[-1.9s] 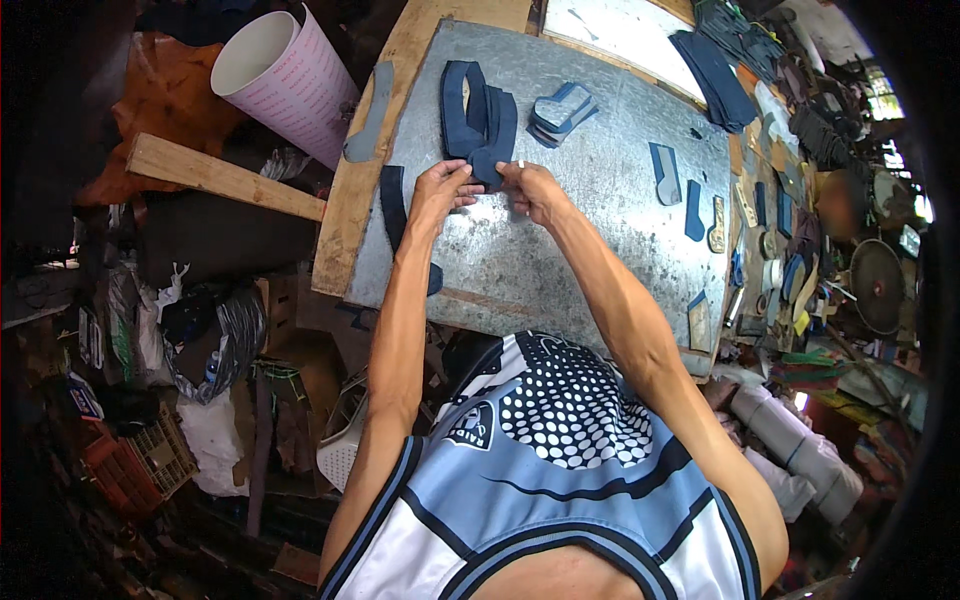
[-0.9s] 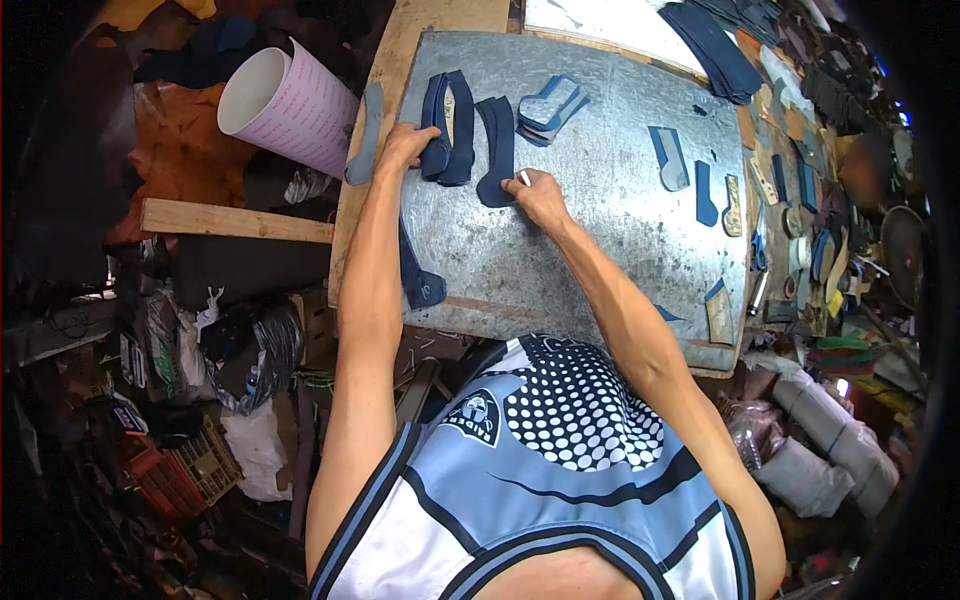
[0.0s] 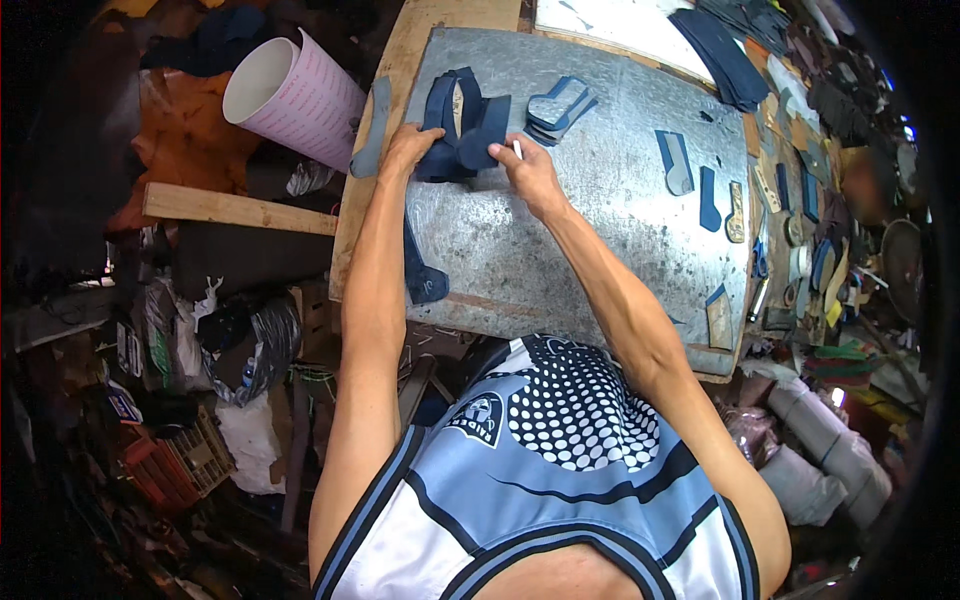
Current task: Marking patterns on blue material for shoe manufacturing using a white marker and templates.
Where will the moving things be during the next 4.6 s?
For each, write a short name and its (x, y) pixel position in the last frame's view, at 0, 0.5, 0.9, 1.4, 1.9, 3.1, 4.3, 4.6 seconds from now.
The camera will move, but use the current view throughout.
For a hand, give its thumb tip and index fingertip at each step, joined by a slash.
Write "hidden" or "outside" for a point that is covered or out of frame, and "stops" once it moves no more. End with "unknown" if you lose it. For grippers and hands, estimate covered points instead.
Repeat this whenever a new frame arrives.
white marker pen: (518, 150) (505, 154) (520, 156) (616, 241) (631, 263) (634, 278) (648, 277) (602, 219)
stack of curved navy shoe pieces: (486, 132) (486, 125) (489, 125) (572, 211) (586, 217) (592, 224) (591, 216) (573, 215)
stack of curved navy shoe pieces: (437, 118) (441, 121) (445, 126) (430, 173) (500, 202) (520, 228) (529, 244) (529, 244)
left hand: (441, 132)/(422, 129) (451, 132)/(432, 127) (460, 130)/(431, 117) (431, 154)/(408, 138) (499, 188)/(480, 162) (521, 223)/(500, 194) (601, 292)/(599, 260) (588, 297)/(590, 280)
right hand: (493, 148)/(491, 151) (484, 157)/(489, 160) (498, 161)/(501, 169) (602, 243)/(597, 242) (620, 263)/(623, 245) (617, 277)/(618, 267) (634, 258)/(636, 242) (596, 213)/(597, 194)

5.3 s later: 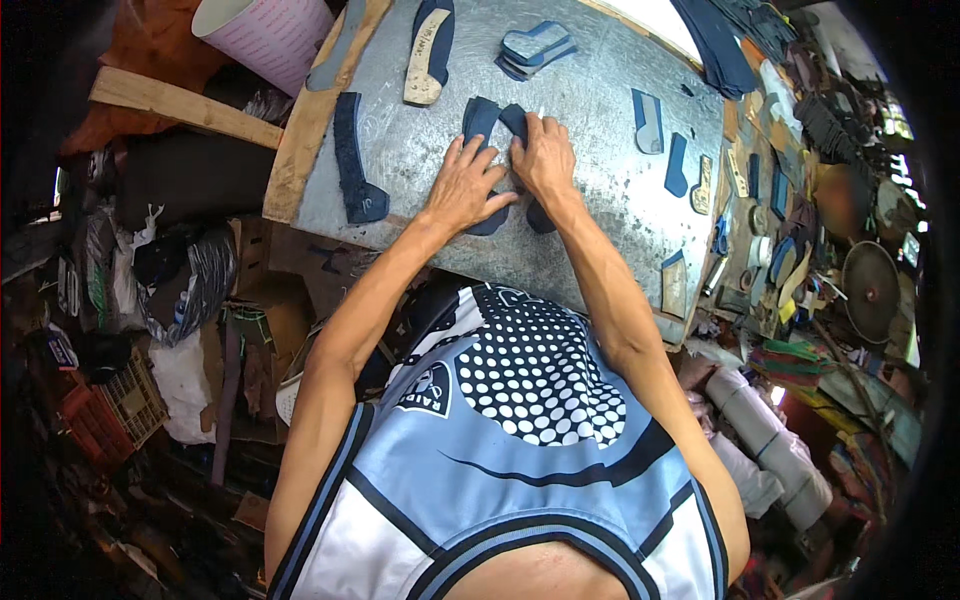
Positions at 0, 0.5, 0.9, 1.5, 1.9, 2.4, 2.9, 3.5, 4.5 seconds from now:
white marker pen: (583, 184) (594, 200) (577, 217) (579, 225) (573, 222) (572, 233) (583, 231) (589, 218) (531, 234)
stack of curved navy shoe pieces: (521, 138) (533, 151) (533, 151) (533, 151) (534, 151) (536, 152) (537, 150) (543, 165) (543, 165)
stack of curved navy shoe pieces: (478, 132) (480, 150) (480, 150) (480, 150) (480, 150) (480, 150) (480, 150) (481, 140) (482, 152)
left hand: (512, 198)/(503, 169) (545, 220)/(547, 194) (546, 234)/(550, 193) (547, 232)/(548, 193) (541, 192)/(557, 176) (543, 199)/(567, 177) (546, 187)/(558, 168) (513, 195)/(518, 169) (489, 230)/(494, 194)
right hand: (512, 141)/(531, 117) (587, 196)/(589, 185) (568, 214)/(564, 210) (570, 224)/(564, 221) (567, 220)/(564, 214) (569, 227)/(565, 224) (579, 224)/(572, 223) (580, 204)/(581, 206) (522, 228)/(514, 223)

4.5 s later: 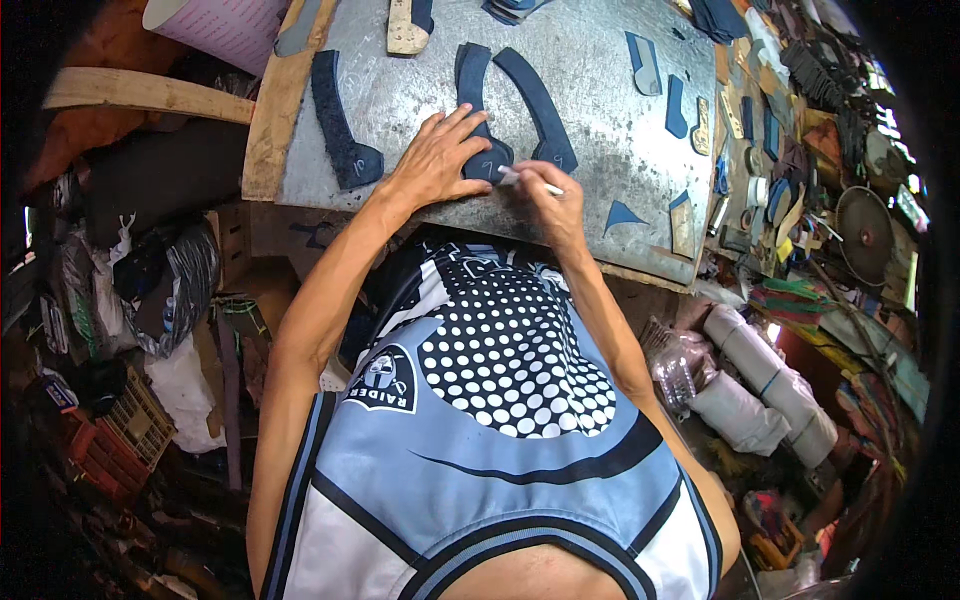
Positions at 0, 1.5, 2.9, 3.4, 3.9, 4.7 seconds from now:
white marker pen: (531, 181) (574, 173) (560, 121) hidden hidden hidden
bundle of marked navy shoe pieces: hidden hidden (524, 91) (518, 147) (479, 161) (467, 178)
left hand: (484, 181)/(486, 142) (484, 175)/(478, 129) (512, 147)/(512, 87) (538, 148)/(543, 118) (494, 98)/(540, 85) (493, 91)/(542, 94)
right hand: (521, 175)/(512, 171) (552, 168)/(566, 150) (541, 109)/(543, 97) (586, 112)/(565, 20) (543, 92)/(497, 29) (540, 110)/(486, 51)

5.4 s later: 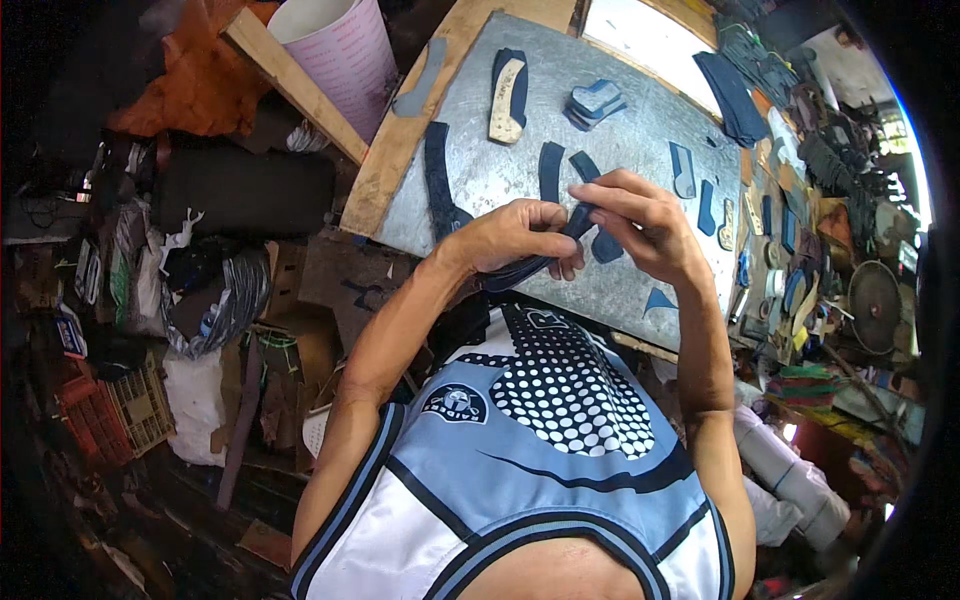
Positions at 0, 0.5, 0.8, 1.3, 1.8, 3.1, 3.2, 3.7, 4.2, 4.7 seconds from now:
white marker pen: hidden hidden hidden hidden (474, 220) (547, 266) (558, 264) (567, 291) (592, 277) (630, 260)
bundle of marked navy shoe pieces: (543, 255) (565, 239) (521, 228) (434, 188) (434, 188) (449, 193) stops
curved tan template with writing: (504, 100) (504, 100) (504, 100) (504, 100) (504, 100) (448, 64) (440, 79) stops
left hand: (570, 244)/(569, 248) (552, 270)/(539, 247) (448, 227)/(452, 208) (431, 116)/(421, 101) (437, 123)/(431, 111) (463, 101)/(442, 97) (499, 115)/(472, 102) (502, 128)/(482, 96) (501, 121)/(479, 94) (588, 230)/(589, 205)
right hand: (603, 212)/(583, 181) (580, 218)/(567, 205) (586, 210)/(571, 198) (470, 221)/(470, 216) (464, 229)/(469, 218) (552, 266)/(547, 264) (558, 266)/(550, 268) (567, 289)/(554, 288) (584, 277)/(573, 281) (622, 253)/(619, 255)

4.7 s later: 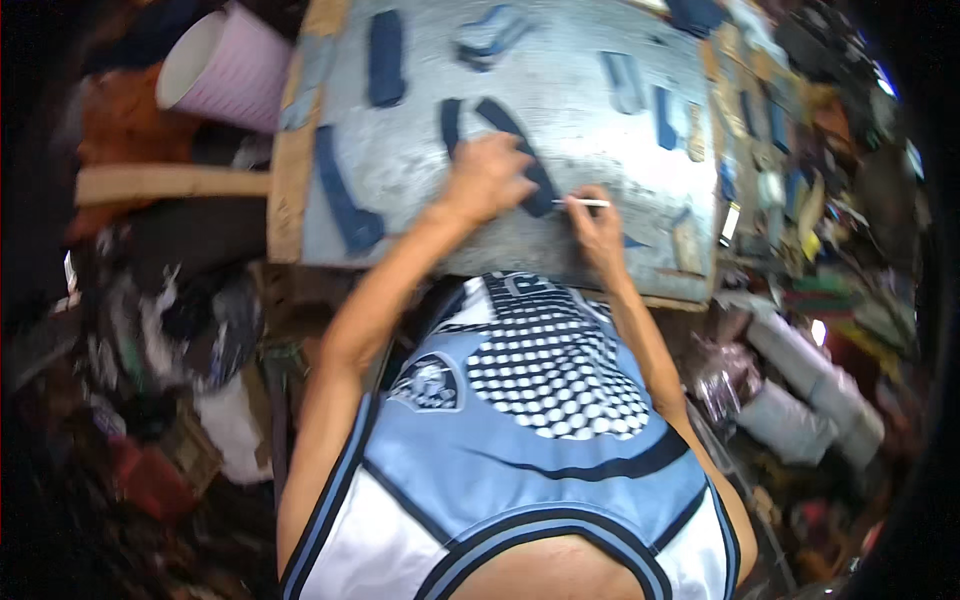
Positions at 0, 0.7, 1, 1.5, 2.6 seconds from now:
white marker pen: (585, 202) (571, 204) (567, 201) (594, 197) (570, 216)
left hand: (525, 181)/(520, 153) (544, 217)/(539, 182) (546, 214)/(541, 181) (549, 215)/(541, 178) (537, 172)/(533, 168)
right hand: (573, 198)/(571, 199) (561, 201)/(559, 199) (558, 198)/(556, 195) (576, 190)/(571, 178) (557, 209)/(556, 202)

